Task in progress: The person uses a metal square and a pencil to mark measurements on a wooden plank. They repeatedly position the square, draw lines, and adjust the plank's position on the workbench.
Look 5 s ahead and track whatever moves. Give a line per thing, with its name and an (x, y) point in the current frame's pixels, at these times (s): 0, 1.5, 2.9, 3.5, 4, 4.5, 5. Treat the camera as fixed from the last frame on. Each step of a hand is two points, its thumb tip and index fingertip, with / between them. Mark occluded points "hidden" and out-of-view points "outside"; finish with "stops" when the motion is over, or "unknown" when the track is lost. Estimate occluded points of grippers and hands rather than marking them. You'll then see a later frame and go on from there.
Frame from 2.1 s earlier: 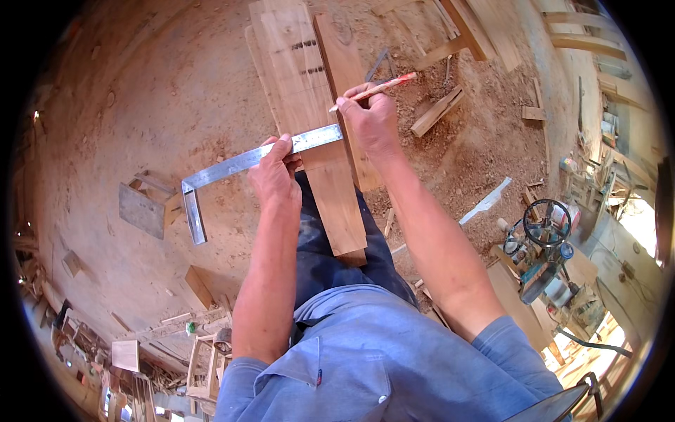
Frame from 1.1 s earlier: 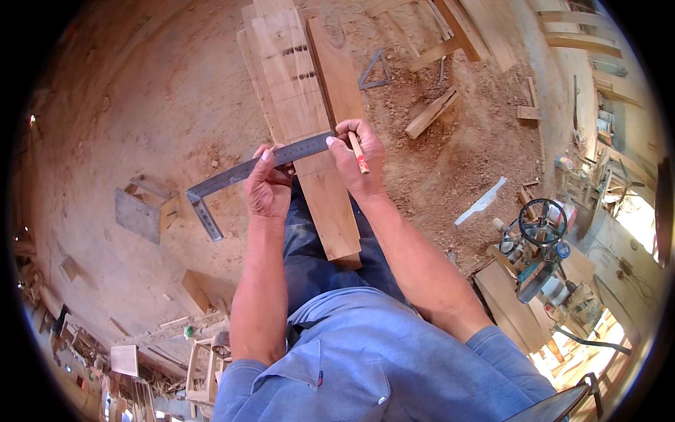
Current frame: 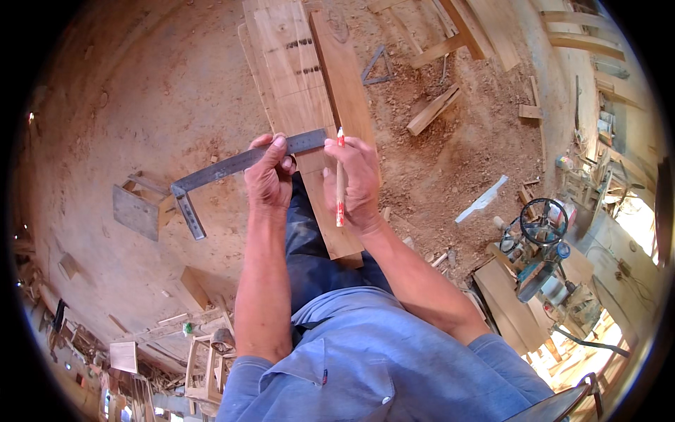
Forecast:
L-shaped metal try square: (232, 165) (232, 163) (241, 189) (237, 185) (238, 175) (239, 171) (239, 168)
red and tan pencil: (341, 177) (355, 164) (360, 177) (363, 163) (365, 145) stops
left hand: (278, 140)/(267, 137) (276, 134)/(266, 132) (288, 164)/(275, 160) (294, 164)/(277, 152) (265, 153)/(261, 148) (264, 149)/(260, 144) (265, 147)/(259, 142)
right hand: (334, 171)/(331, 150) (339, 150)/(341, 142) (345, 167)/(345, 160) (343, 158)/(345, 144) (342, 139)/(347, 122) stops

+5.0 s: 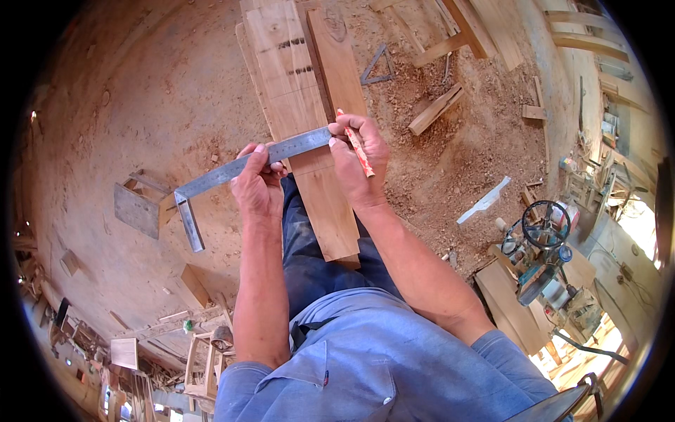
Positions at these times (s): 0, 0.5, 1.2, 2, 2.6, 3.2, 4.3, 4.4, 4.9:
L-shaped metal try square: (233, 170) (237, 171) (246, 163) (242, 163) (231, 169) stops
red and tan pencil: (356, 145) (359, 147) (378, 129) (373, 153) (351, 146) (340, 146) stops
right hand: (339, 136)/(340, 122) (333, 136)/(340, 122) (348, 125)/(355, 117) (347, 133)/(350, 130) (331, 136)/(340, 123) stops

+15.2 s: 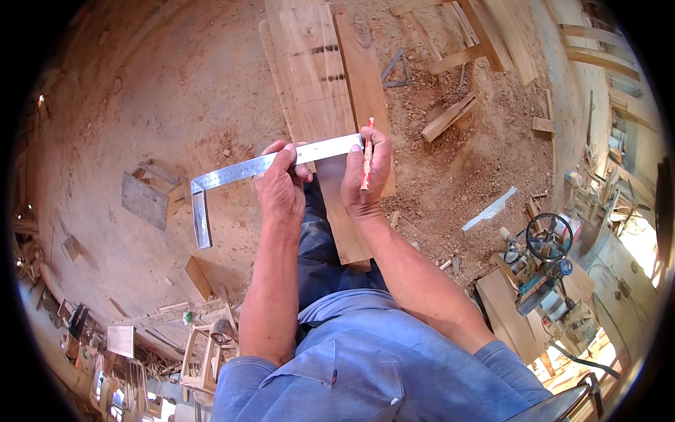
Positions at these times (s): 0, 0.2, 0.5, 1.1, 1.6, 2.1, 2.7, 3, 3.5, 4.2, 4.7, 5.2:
L-shaped metal try square: (253, 168) (253, 168) (253, 169) (253, 167) (253, 167) (260, 182) (262, 204) (238, 268) (265, 338) (355, 229) (395, 273) (396, 274)
red and tan pencil: (368, 155) (367, 155) (366, 155) (366, 155) (365, 154) (388, 159) (395, 237) (390, 264) (371, 316) (383, 308) (373, 318) (379, 329)
left hand: (289, 149)/(281, 141) (289, 148)/(281, 141) (288, 148)/(281, 142) (288, 148)/(279, 142) (287, 148)/(280, 142) (294, 168)/(288, 160) (315, 212)/(307, 194) (296, 270)/(284, 244) (336, 331)/(328, 312) (290, 320)/(290, 289) (275, 312)/(278, 286) (298, 326)/(299, 302)
right hand: (357, 148)/(366, 130) (357, 148)/(365, 131) (356, 147)/(364, 132) (356, 147)/(364, 131) (357, 148)/(364, 131) (375, 149)/(377, 140) (374, 231)/(378, 223) (361, 273)/(363, 264) (351, 331)/(348, 324) (370, 297)/(375, 296) (373, 310)/(375, 311) (378, 319)/(381, 319)

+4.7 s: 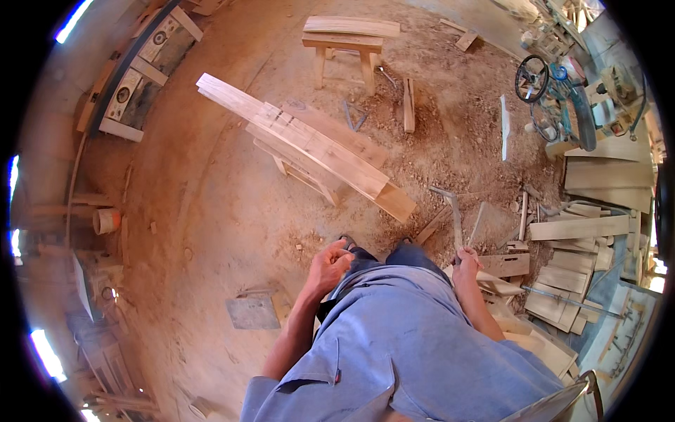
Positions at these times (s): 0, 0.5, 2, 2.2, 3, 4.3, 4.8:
L-shaped metal try square: (456, 211) (454, 208) (508, 358) (508, 358) (508, 358) hidden hidden
red and tan pencil: (468, 254) (481, 260) (470, 370) (476, 368) hidden hidden hidden
short thick wooden plank with dark marks: (301, 160) (301, 160) (301, 160) (301, 160) (301, 160) (314, 157) (328, 164)
left hand: (349, 257)/(345, 242) (379, 266)/(373, 253) (452, 248)/(451, 236) (444, 242)/(443, 230) (431, 253)/(425, 239) (355, 157)/(316, 162) (357, 184)/(316, 180)
right hand: (461, 247)/(464, 247) (471, 251)/(474, 250) (481, 360)/(478, 364) (480, 360)/(479, 363) (477, 354)/(482, 350) (491, 296)/(492, 287) (477, 229)/(478, 225)

